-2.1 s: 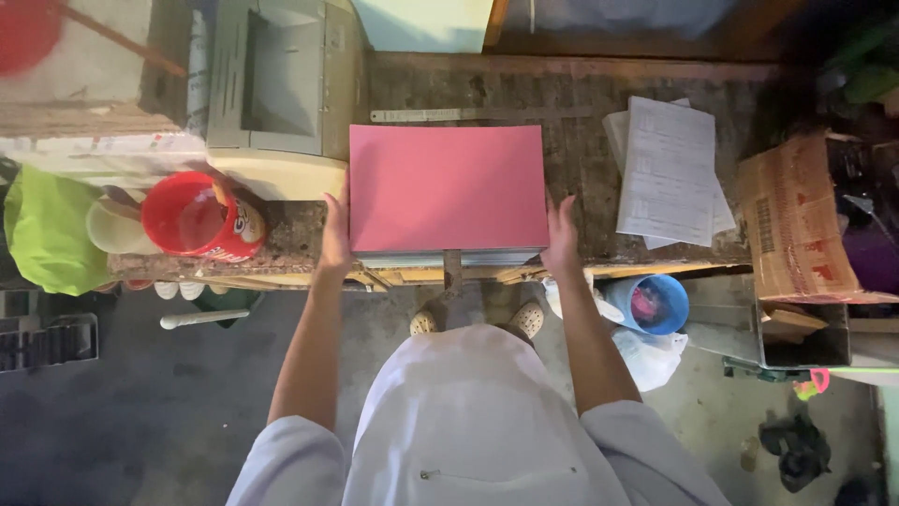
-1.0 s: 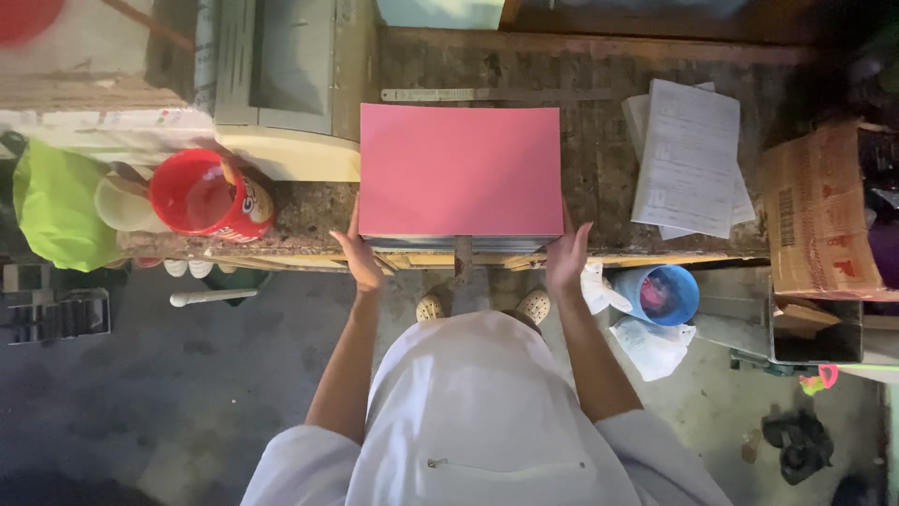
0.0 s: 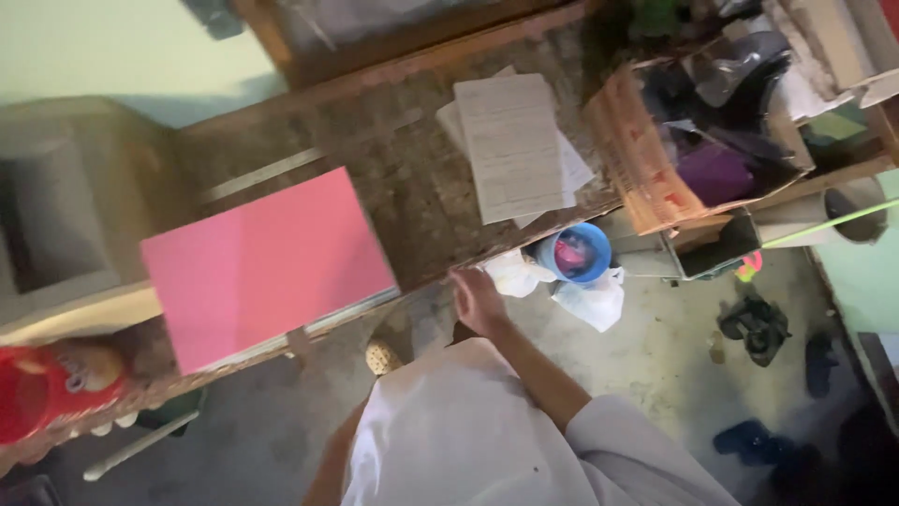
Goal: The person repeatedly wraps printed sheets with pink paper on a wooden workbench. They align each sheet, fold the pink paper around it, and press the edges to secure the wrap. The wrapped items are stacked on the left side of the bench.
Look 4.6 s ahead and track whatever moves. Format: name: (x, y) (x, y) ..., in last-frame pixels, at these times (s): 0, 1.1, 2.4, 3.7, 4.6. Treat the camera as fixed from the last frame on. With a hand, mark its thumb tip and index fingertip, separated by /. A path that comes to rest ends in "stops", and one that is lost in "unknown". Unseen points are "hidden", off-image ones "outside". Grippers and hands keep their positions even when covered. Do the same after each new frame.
pink-backed bundle of printed sheets: (510, 148) (515, 140) (517, 135) (531, 146) (521, 188)
left hand: (366, 381)/(394, 402) (540, 199)/(538, 181) (549, 203)/(549, 162) (492, 155)/(464, 149) (470, 155)/(471, 152)
right hand: (458, 290)/(451, 272) (577, 192)/(575, 186) (546, 207)/(555, 202) (576, 140)/(594, 139) (572, 211)/(553, 189)

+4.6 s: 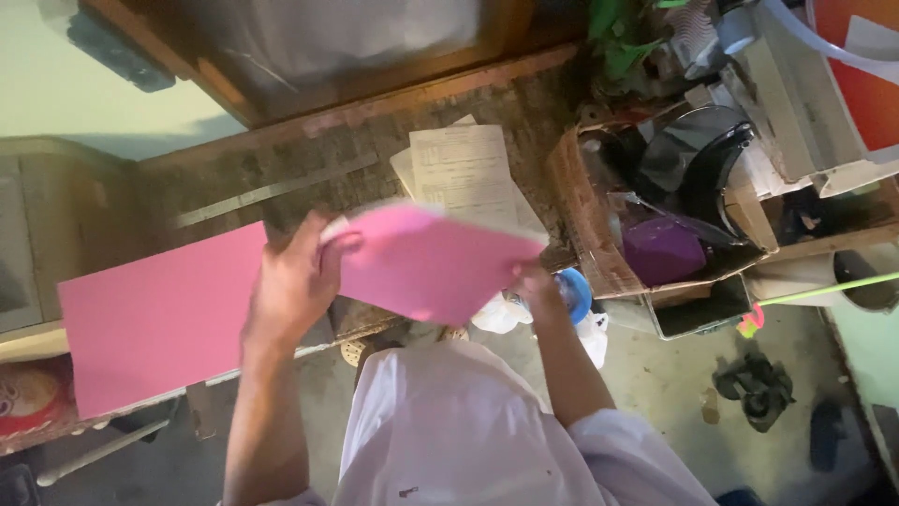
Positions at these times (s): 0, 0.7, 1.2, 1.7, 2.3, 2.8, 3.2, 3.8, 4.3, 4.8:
pink-backed bundle of printed sheets: (433, 261) (469, 204) (478, 224) (471, 225) (480, 179) (434, 246) (400, 318) (467, 252) (471, 251) (443, 228)
left hand: (349, 240)/(347, 238) (426, 227)/(407, 217) (431, 223)/(409, 220) (433, 227)/(414, 220) (422, 215)/(364, 204) (359, 214)/(375, 206) (372, 246)/(318, 225) (425, 250)/(331, 208) (417, 239)/(425, 236) (350, 240)/(324, 240)
right hand: (517, 271)/(500, 246) (528, 249)/(538, 246) (536, 231)/(566, 229) (465, 216)/(475, 176) (523, 175)/(528, 162) (541, 292)/(525, 243) (446, 339)/(434, 332) (522, 237)/(496, 235) (531, 233)/(535, 220) (508, 217)/(553, 205)

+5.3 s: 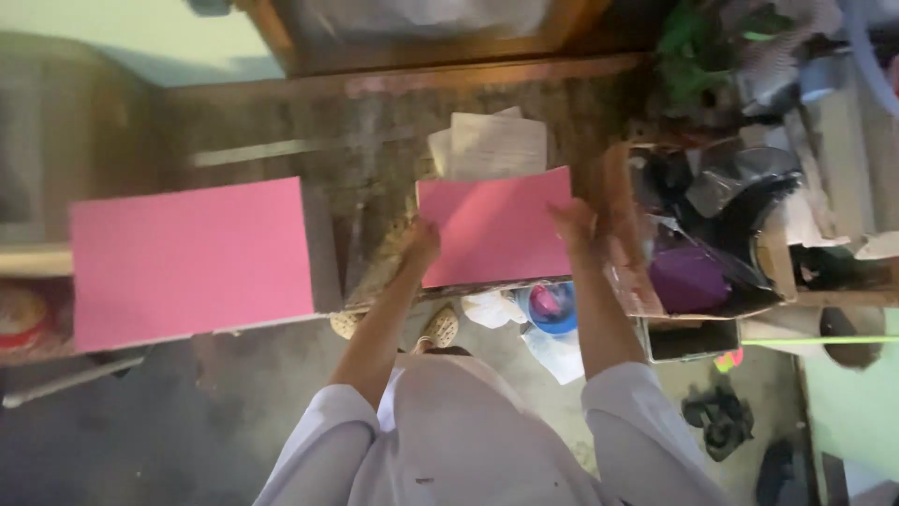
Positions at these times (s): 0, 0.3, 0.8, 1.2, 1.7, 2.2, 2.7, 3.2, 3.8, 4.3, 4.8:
pink-backed bundle of printed sheets: (496, 228) (493, 227) (497, 227) (497, 227) (497, 227) (497, 227) (497, 227) (497, 227) (488, 229) (498, 231) (477, 235)
short metal ruler: (205, 360) (205, 360) (205, 360) (205, 360) (213, 344) (279, 468) (225, 378) (201, 314) (195, 325) stops
left hand: (435, 226)/(428, 229) (443, 221)/(416, 215) (219, 297)/(232, 260) (182, 329)/(249, 298) (184, 329)/(256, 311) (181, 332)/(256, 312) (182, 328)/(266, 288) (181, 324)/(267, 281) (436, 260)/(415, 224) (460, 201)/(399, 195) (404, 209)/(401, 204)
right hand: (541, 203)/(561, 209) (534, 207)/(562, 205) (431, 287)/(444, 273) (240, 350)/(267, 343) (229, 337)/(232, 343) (308, 461)/(301, 472) (249, 418)/(251, 433) (217, 352)/(234, 350) (524, 229)/(545, 223) (538, 204)/(564, 198) (528, 244)/(522, 235)

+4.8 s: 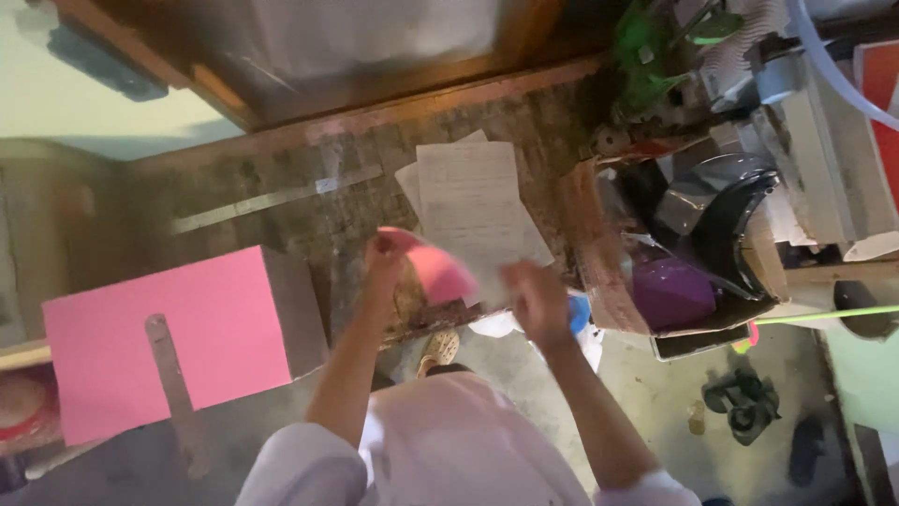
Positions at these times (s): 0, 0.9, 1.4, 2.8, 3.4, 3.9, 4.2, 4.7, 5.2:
pink-backed bundle of printed sheets: (464, 264) (479, 216) (487, 242) (186, 312) (195, 314) (197, 314) (175, 333) (184, 328) (194, 322)
left hand: (391, 239)/(388, 235) (418, 229)/(406, 230) (440, 231)/(416, 217) (68, 349)/(60, 347) (103, 343)/(101, 333) (111, 331)/(113, 320) (112, 333)/(118, 320) (116, 331)/(122, 316) (128, 329)/(138, 314)
right hand: (509, 279)/(503, 269) (551, 273)/(559, 277) (539, 261)/(574, 256) (289, 280)/(298, 265) (278, 295)/(286, 281) (279, 291)/(297, 273) (251, 388)/(291, 342) (273, 387)/(273, 337) (133, 406)/(101, 394)

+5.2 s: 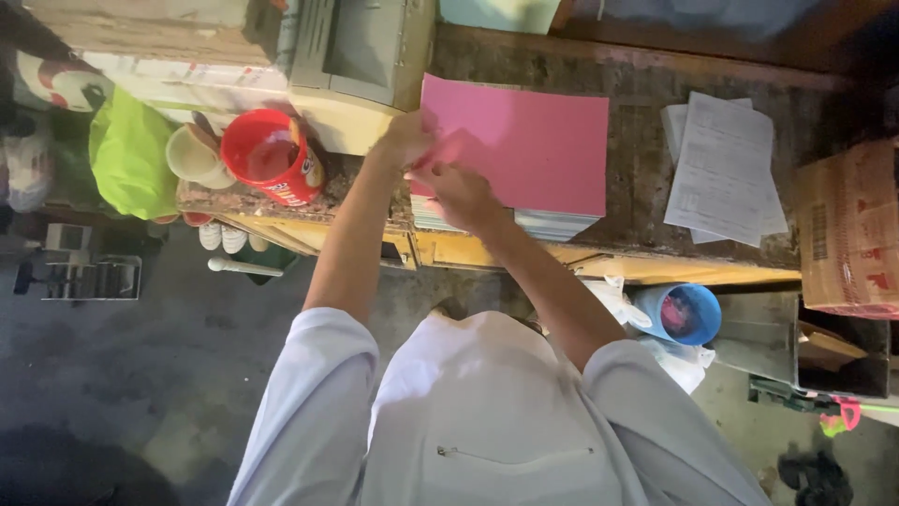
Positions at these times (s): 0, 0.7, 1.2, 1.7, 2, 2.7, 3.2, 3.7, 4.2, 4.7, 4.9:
left hand: (439, 140)/(440, 135) (425, 114)/(400, 116) (424, 137)/(413, 151) (427, 91)/(424, 123) (433, 68)/(422, 99) (403, 136)/(408, 162) (405, 153)/(414, 167) (482, 198)/(491, 159) (485, 207)/(506, 187) (463, 224)/(522, 197) (441, 208)/(520, 206)
right hand: (430, 201)/(417, 177) (623, 153)/(616, 176) (609, 152)/(608, 182) (617, 111)/(620, 141) (606, 74)/(613, 99) (633, 177)/(602, 205) (628, 178)/(604, 199) (542, 210)/(552, 171) (546, 222)/(545, 191) (578, 235)/(588, 194) (580, 241)/(591, 194)

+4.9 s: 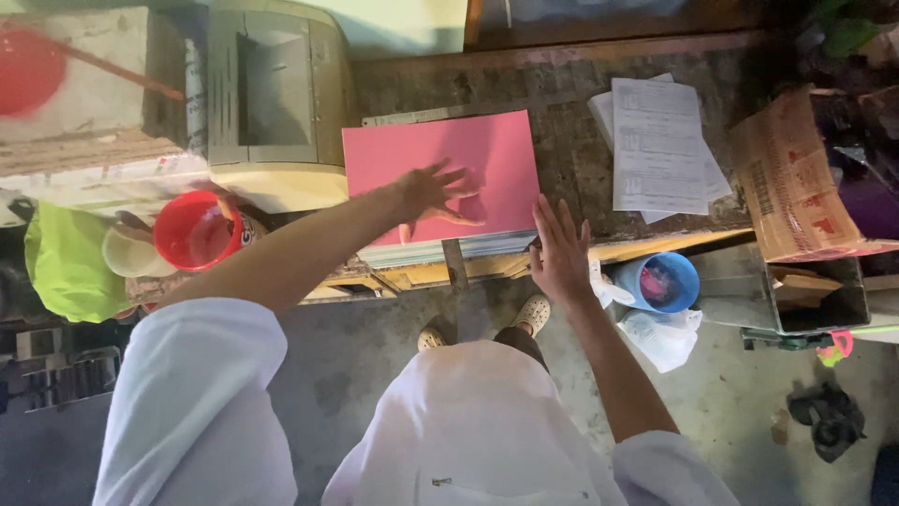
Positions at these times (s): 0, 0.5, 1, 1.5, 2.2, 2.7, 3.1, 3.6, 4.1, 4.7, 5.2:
short metal ruler: (455, 264) (453, 261) (481, 310) (448, 214) stops
pink-backed bundle of printed sheets: (659, 146) (659, 146) (659, 146) (659, 146) (659, 146) (659, 146) (659, 146) (666, 141) (662, 139) (681, 152) (716, 129)
left hand: (393, 246)/(470, 227) (406, 231)/(493, 234) (409, 252)/(500, 216) (418, 215)/(492, 202) (413, 216)/(393, 177) (414, 208)/(400, 167) (608, 194)/(587, 187) (634, 169)/(606, 168) (645, 208)/(659, 165) (648, 170)/(649, 160) (638, 130)/(621, 134)
right hand: (533, 249)/(531, 205) (459, 255)/(451, 262) (502, 346)/(501, 364) (454, 241)/(443, 251) (479, 225)/(476, 193) (598, 250)/(618, 226) (635, 228)/(656, 198) (630, 225)/(654, 186) (654, 195)/(651, 185) (712, 151)/(725, 144) (746, 150)/(761, 142)

